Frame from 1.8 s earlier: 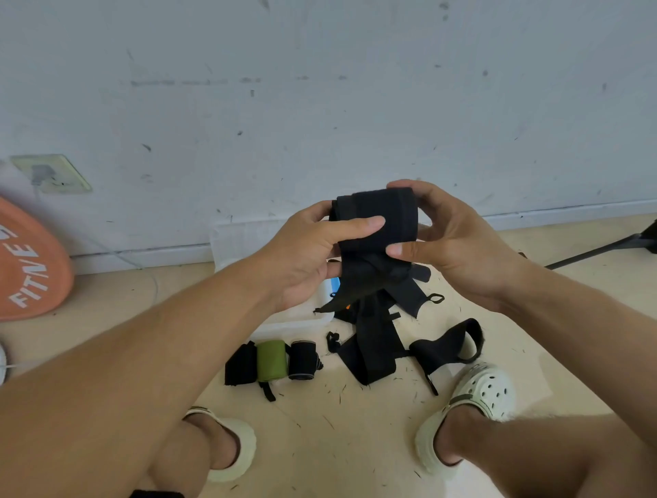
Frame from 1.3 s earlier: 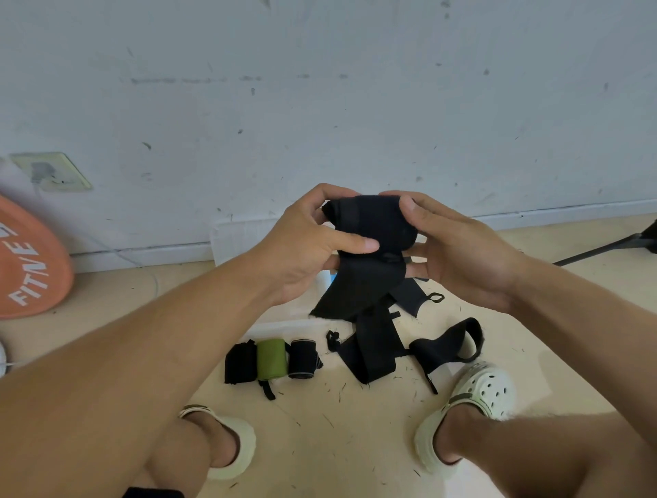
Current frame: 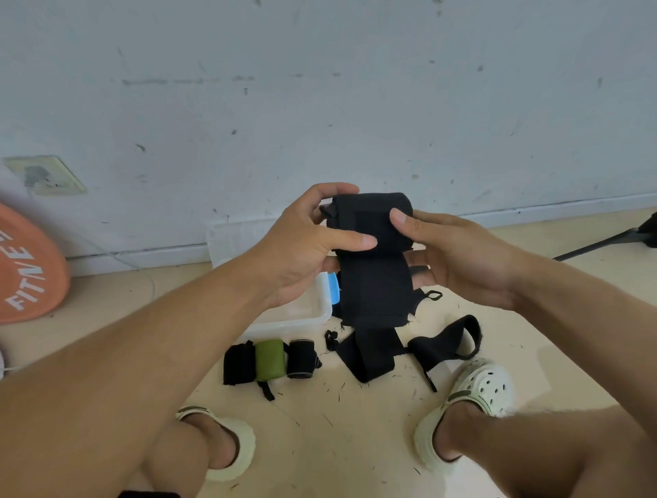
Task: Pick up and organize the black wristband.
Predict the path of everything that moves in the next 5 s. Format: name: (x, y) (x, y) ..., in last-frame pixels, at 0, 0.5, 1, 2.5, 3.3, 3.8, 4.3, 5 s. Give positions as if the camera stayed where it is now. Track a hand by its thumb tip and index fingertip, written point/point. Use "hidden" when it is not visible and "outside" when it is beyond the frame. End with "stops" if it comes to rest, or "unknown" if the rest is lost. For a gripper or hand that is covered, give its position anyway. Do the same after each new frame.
plain black wrist wrap: (374, 236) (376, 220) (373, 227) (361, 253) (358, 244) (355, 242) (354, 237) (354, 252)
left hand: (373, 244)/(364, 193) (367, 253)/(357, 206) (369, 213)/(364, 212) (356, 212)/(349, 241) (349, 203)/(343, 229) (362, 217)/(369, 231) (358, 211)/(359, 221) (364, 221)/(352, 238)
right hand: (393, 219)/(366, 223) (388, 238)/(385, 196) (387, 256)/(384, 199) (352, 271)/(365, 233) (360, 258)/(359, 230) (350, 275)/(355, 214) (333, 264)/(371, 233) (356, 250)/(362, 231)

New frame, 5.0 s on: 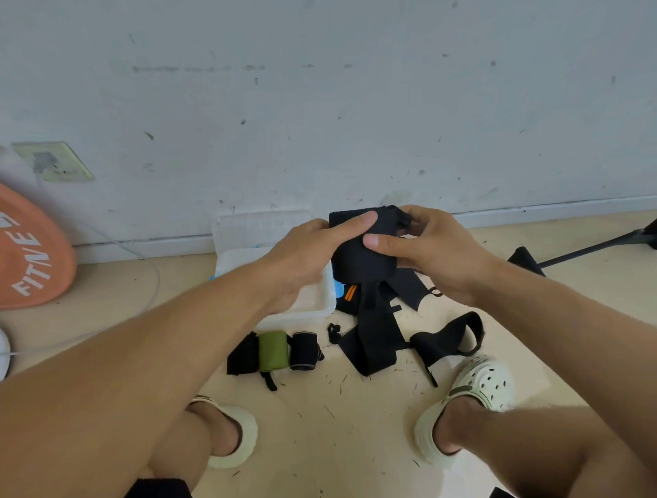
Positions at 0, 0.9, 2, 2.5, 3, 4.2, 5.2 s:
plain black wrist wrap: (364, 244) (317, 292) (259, 397) (247, 394) (243, 395) (248, 396) (248, 396)
black wrist strap with grey lettering: (373, 339) (373, 339) (373, 339) (373, 339) (373, 339) (379, 311) (323, 289)
left hand: (377, 213)/(361, 231) (333, 254)/(324, 263) (227, 345)/(216, 357) (210, 369)/(202, 379) (211, 362)/(208, 372) (338, 305)/(338, 297) (323, 275)/(337, 250)
right hand: (367, 242)/(372, 224) (325, 295)/(324, 274) (247, 400)/(271, 383) (243, 399)/(269, 384) (258, 387)/(280, 378) (382, 277)/(398, 271) (357, 234)/(353, 271)

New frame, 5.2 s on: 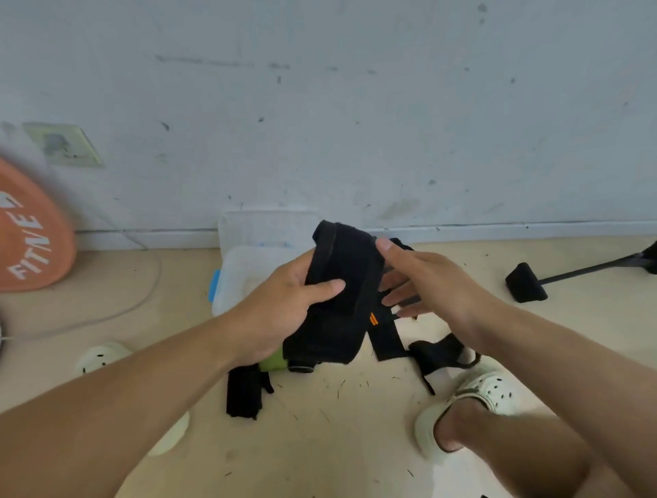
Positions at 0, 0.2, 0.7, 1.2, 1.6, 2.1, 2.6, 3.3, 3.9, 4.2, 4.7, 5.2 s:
black wrist strap with grey lettering: (339, 293) (349, 323) (322, 284) (324, 300) (322, 324) (329, 294) (326, 296) (319, 316) (310, 342) (326, 322) (332, 323) (298, 313)
black wrist wrap with orange stripes: (376, 318) (376, 318) (376, 318) (376, 318) (376, 318) (360, 302) (399, 267) (378, 295) (349, 295) (367, 331) (382, 338) (443, 268)
left hand: (341, 279)/(356, 255) (349, 331)/(363, 311) (318, 271)/(324, 260) (311, 263)/(322, 264) (322, 296)/(323, 298) (319, 269)/(326, 274) (310, 263)/(315, 263) (309, 270)/(317, 276) (348, 277)/(328, 264) (358, 318)/(361, 282) (363, 309)/(366, 290) (293, 252)/(292, 266)
right hand: (380, 240)/(370, 277) (366, 252)/(354, 268) (342, 312)/(339, 312) (346, 290)/(349, 308) (389, 299)/(385, 293) (345, 310)/(355, 311) (413, 256)/(416, 256) (381, 232)/(391, 251) (353, 282)/(378, 270) (378, 340)/(353, 281) (369, 316)/(398, 295) (437, 226)/(449, 228)

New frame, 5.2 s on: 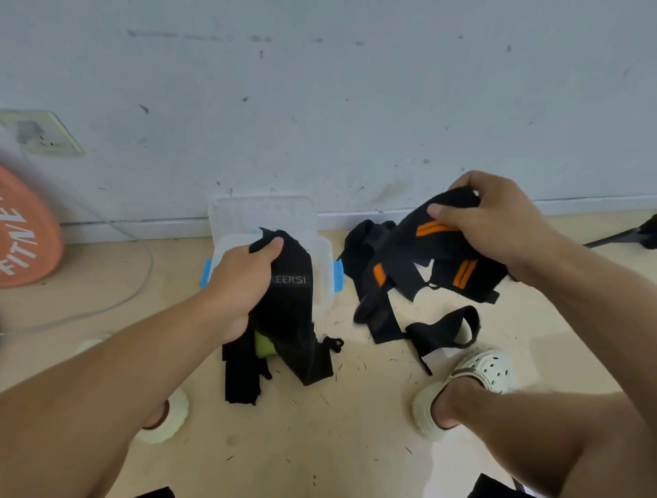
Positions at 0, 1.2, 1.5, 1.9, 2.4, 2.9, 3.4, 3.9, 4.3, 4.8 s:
black wrist strap with grey lettering: (287, 298) (321, 266) (317, 297) (342, 288) (338, 295) (334, 314) (344, 296) (355, 298) (364, 302) (399, 281)
black wrist wrap with orange stripes: (436, 246) (387, 268) (397, 250) (383, 250) (315, 246) (315, 237) (313, 253) (295, 249) (308, 268) (302, 295)
left hand: (281, 236)/(282, 251) (354, 284)/(340, 253) (321, 248)/(323, 246) (351, 267)/(355, 261) (313, 216)/(332, 244) (311, 219)/(298, 194) (314, 229)/(302, 210) (267, 207)/(277, 212) (316, 205)/(331, 227) (297, 234)/(301, 226)
right hand: (429, 203)/(441, 205) (393, 225)/(388, 212) (405, 220)/(416, 176) (379, 210)/(355, 224) (352, 258)/(337, 240) (345, 276)/(327, 277) (361, 238)/(348, 229) (362, 236)/(347, 231) (360, 234)/(344, 226) (384, 230)/(371, 236)

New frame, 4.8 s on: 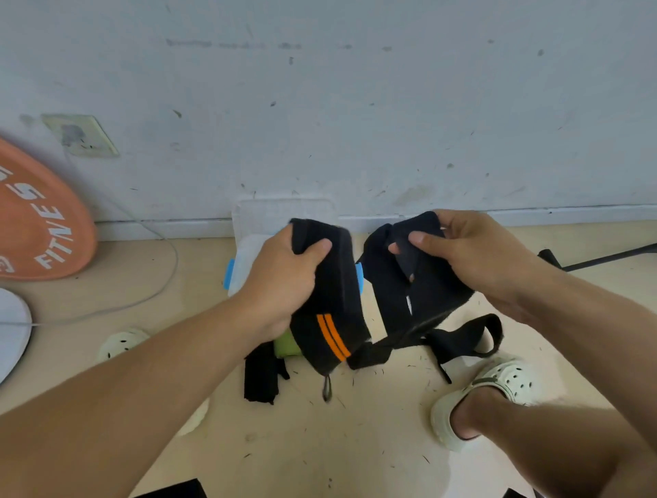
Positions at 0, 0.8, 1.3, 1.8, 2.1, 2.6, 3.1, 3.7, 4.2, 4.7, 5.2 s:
black wrist strap with grey lettering: (431, 287) (400, 304) (406, 308) (377, 327) (363, 328) (358, 333) (340, 367) (341, 390) stops
black wrist wrap with orange stripes: (328, 298) (343, 284) (356, 277) (330, 261) (340, 256) (351, 251) (348, 294) (423, 326) (390, 315) (428, 307) (472, 293)
left hand: (325, 237)/(328, 230) (345, 239)/(343, 215) (358, 266)/(363, 245) (309, 238)/(275, 203) (342, 241)/(296, 190) (360, 270)/(302, 202) (363, 246)/(310, 212) (358, 244)/(338, 225) (338, 235)/(346, 244) (431, 291)/(414, 236) (398, 197)/(388, 187)
right hand: (412, 235)/(399, 241) (382, 241)/(365, 255) (393, 231)/(376, 246) (371, 279)/(364, 285) (368, 279)/(369, 275) (367, 280)/(368, 274) (357, 345)/(379, 345) (387, 287)/(406, 292) (391, 300)/(374, 294) (443, 271)/(401, 259) (499, 283)/(473, 278)

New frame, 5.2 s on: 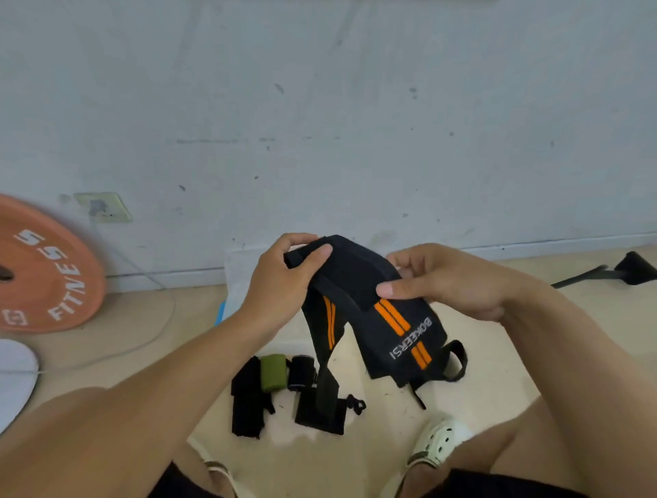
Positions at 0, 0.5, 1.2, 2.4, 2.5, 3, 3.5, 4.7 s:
black wrist wrap with orange stripes: (375, 303) (350, 266) (339, 296) (339, 283) (340, 283) (340, 288) (339, 286) (346, 292)
left hand: (326, 244)/(323, 237) (362, 281)/(353, 241) (332, 239)/(355, 268) (340, 254)/(341, 247) (342, 256)/(342, 248) (339, 247)/(343, 263) (344, 256)/(341, 246) (339, 260)/(345, 258)
right hand: (379, 292)/(371, 292) (361, 241)/(356, 240) (342, 286)/(342, 253) (360, 269)/(353, 239) (360, 272)/(350, 249) (354, 271)/(355, 259) (364, 265)/(360, 246) (356, 278)/(359, 260)

